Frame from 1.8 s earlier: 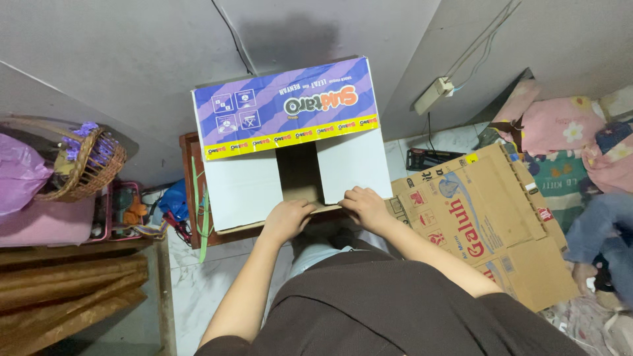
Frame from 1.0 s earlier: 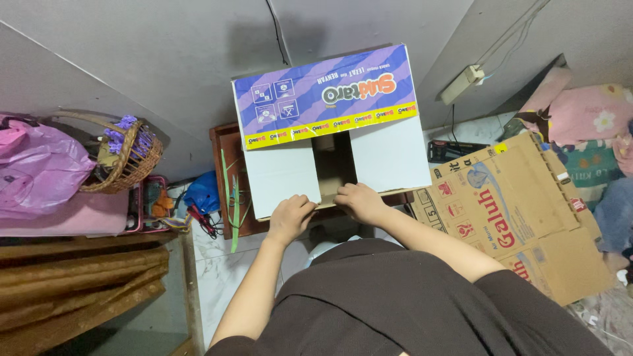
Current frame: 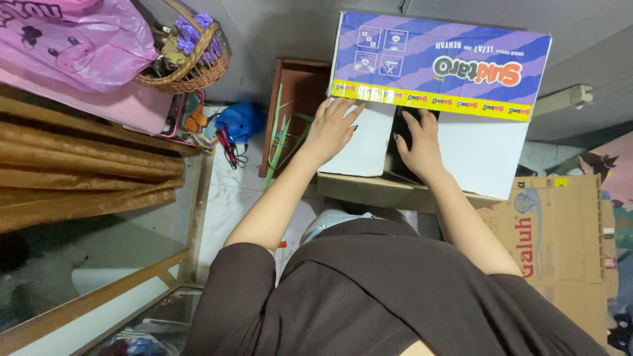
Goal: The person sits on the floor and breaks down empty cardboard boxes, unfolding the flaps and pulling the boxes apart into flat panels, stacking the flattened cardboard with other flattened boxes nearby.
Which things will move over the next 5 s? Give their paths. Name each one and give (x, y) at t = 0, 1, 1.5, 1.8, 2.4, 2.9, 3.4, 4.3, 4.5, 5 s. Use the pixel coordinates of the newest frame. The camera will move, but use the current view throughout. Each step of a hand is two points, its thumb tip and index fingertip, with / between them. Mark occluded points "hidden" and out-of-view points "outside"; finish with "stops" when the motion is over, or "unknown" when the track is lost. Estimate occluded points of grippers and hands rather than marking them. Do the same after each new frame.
purple and white Sukitaro cardboard box: (427, 111) (405, 122) (392, 132) (394, 131) (389, 118) (390, 127) (385, 129) (374, 156) (375, 152) (376, 144)
left hand: (352, 129)/(361, 106) (321, 123)/(309, 103) (311, 135)/(295, 110) (322, 110)/(308, 91) (329, 65)/(313, 21) (330, 81)/(318, 36) (333, 81)/(319, 39) (327, 86)/(316, 73) (328, 84)/(320, 73) (350, 64)/(348, 61)
right hand: (399, 140)/(406, 113) (474, 138)/(497, 116) (459, 147)/(481, 126) (471, 123)/(494, 101) (467, 77)/(506, 40) (470, 96)/(511, 64) (460, 90)/(491, 70) (453, 102)/(471, 92) (455, 97)/(470, 88) (425, 70)/(432, 70)

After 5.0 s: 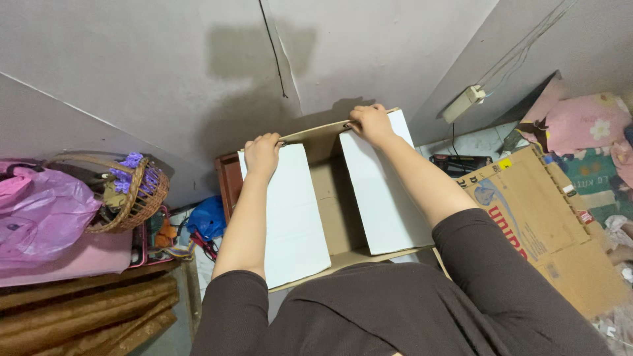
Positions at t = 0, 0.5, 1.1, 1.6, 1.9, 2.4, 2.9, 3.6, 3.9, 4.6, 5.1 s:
purple and white Sukitaro cardboard box: (333, 198) (330, 191) (327, 191) (326, 190) (325, 189) (324, 187) (326, 184) (331, 185) (338, 180) (344, 171) (334, 176)
left hand: (282, 141)/(279, 140) (288, 133)/(287, 127) (303, 128)/(302, 126) (303, 128)/(302, 124) (302, 128)/(303, 122) (313, 124)/(314, 122) (314, 120)/(317, 114) (345, 173)/(338, 157) (376, 176)/(371, 147) (400, 193)/(431, 163) (403, 185)/(422, 172)
right hand: (345, 123)/(351, 121) (332, 123)/(336, 116) (333, 121)/(341, 113) (338, 118)/(345, 115) (339, 123)/(343, 110) (329, 121)/(330, 116) (341, 192)/(334, 150) (357, 176)/(356, 148) (398, 160)/(400, 140) (493, 178)/(508, 159) (413, 201)/(429, 184)

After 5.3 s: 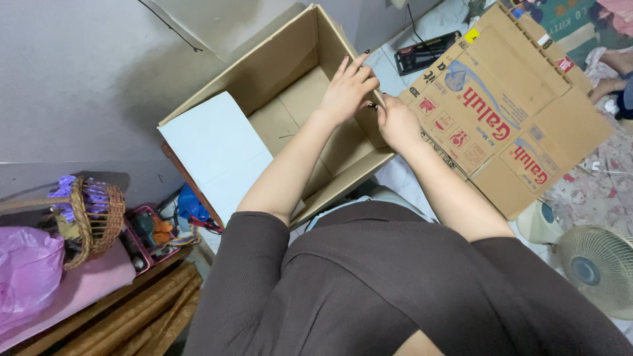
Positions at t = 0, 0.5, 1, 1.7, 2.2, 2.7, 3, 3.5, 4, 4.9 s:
left hand: (364, 102)/(373, 86) (366, 93)/(369, 90) (344, 78)/(355, 71) (335, 66)/(339, 50) (335, 64)/(338, 49) (360, 99)/(365, 88) (362, 91)/(365, 84) (371, 100)/(378, 97) (317, 130)/(303, 96) (237, 222)/(219, 215)
right hand: (380, 110)/(383, 99) (380, 111)/(377, 103) (366, 100)/(368, 93) (353, 81)/(358, 77) (352, 80)/(351, 73) (373, 110)/(380, 110) (373, 105)/(377, 105) (383, 118)/(388, 114) (342, 125)/(335, 93) (271, 139)/(253, 135)

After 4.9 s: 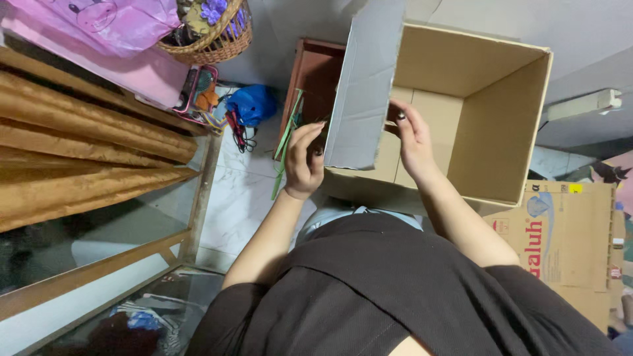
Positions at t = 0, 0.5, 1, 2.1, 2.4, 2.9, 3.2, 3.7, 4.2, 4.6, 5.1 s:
purple and white Sukitaro cardboard box: (435, 114) (428, 116) (443, 118) (441, 123) (442, 123) (443, 121) (442, 118) (434, 115) (418, 119) (408, 124) (400, 145)
left hand: (322, 150)/(317, 130) (333, 150)/(328, 123) (341, 142)/(329, 120) (342, 146)/(334, 137) (342, 146)/(333, 137) (340, 142)/(332, 132) (338, 141)/(330, 128) (330, 133)/(322, 120) (297, 160)/(294, 149) (301, 164)/(304, 157) (292, 176)/(296, 170)
right hand: (398, 118)/(388, 103) (333, 114)/(325, 94) (335, 89)/(341, 88) (344, 52)/(352, 77) (346, 35)/(354, 57) (345, 53)/(349, 79) (339, 80)/(344, 93) (347, 98)/(349, 112) (482, 180)/(484, 170) (485, 212)/(500, 201) (479, 211)/(474, 208)

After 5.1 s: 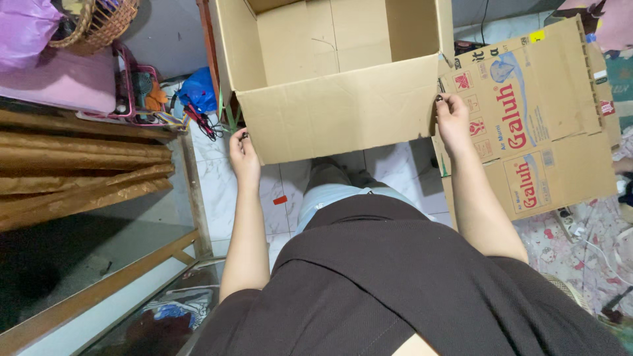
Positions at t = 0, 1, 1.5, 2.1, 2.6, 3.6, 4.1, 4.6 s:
purple and white Sukitaro cardboard box: (334, 59) (330, 38) (328, 31) (331, 35) (332, 39) stops
left hand: (246, 134)/(247, 127) (270, 105)/(250, 70) (292, 108)/(284, 66) (290, 104)/(291, 91) (289, 103)/(290, 96) (336, 91)/(338, 84) (336, 92)/(336, 86) (334, 92)/(334, 88)
right hand: (439, 96)/(434, 95) (407, 88)/(414, 60) (387, 88)/(388, 48) (389, 87)/(391, 73) (391, 87)/(396, 78) (355, 88)/(362, 84) (350, 92)/(352, 85) (347, 90)/(350, 85)

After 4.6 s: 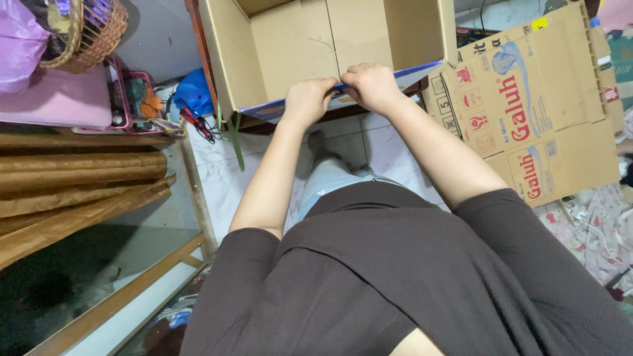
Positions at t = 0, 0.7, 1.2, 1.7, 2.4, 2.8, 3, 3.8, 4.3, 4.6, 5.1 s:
purple and white Sukitaro cardboard box: (326, 40) (326, 40) (328, 37) (325, 32) (324, 29) (323, 26) (324, 25) (325, 26) (325, 27) (325, 24) (330, 23)
left hand: (334, 92)/(333, 88) (333, 93)/(333, 88) (333, 95)/(338, 86) (332, 92)/(337, 86) (332, 93)/(337, 85) (331, 93)/(337, 85) (332, 93)/(337, 85) (333, 94)/(339, 85) (333, 95)/(336, 87) (307, 101)/(308, 92) (285, 106)/(288, 96)
right hand: (346, 90)/(350, 85) (345, 92)/(350, 84) (373, 87)/(381, 78) (379, 84)/(390, 76) (393, 83)/(401, 75) (392, 82)/(401, 76) (393, 82)/(403, 75) (366, 88)/(374, 78) (363, 88)/(372, 80) (363, 88)/(371, 77) (347, 94)/(351, 83)

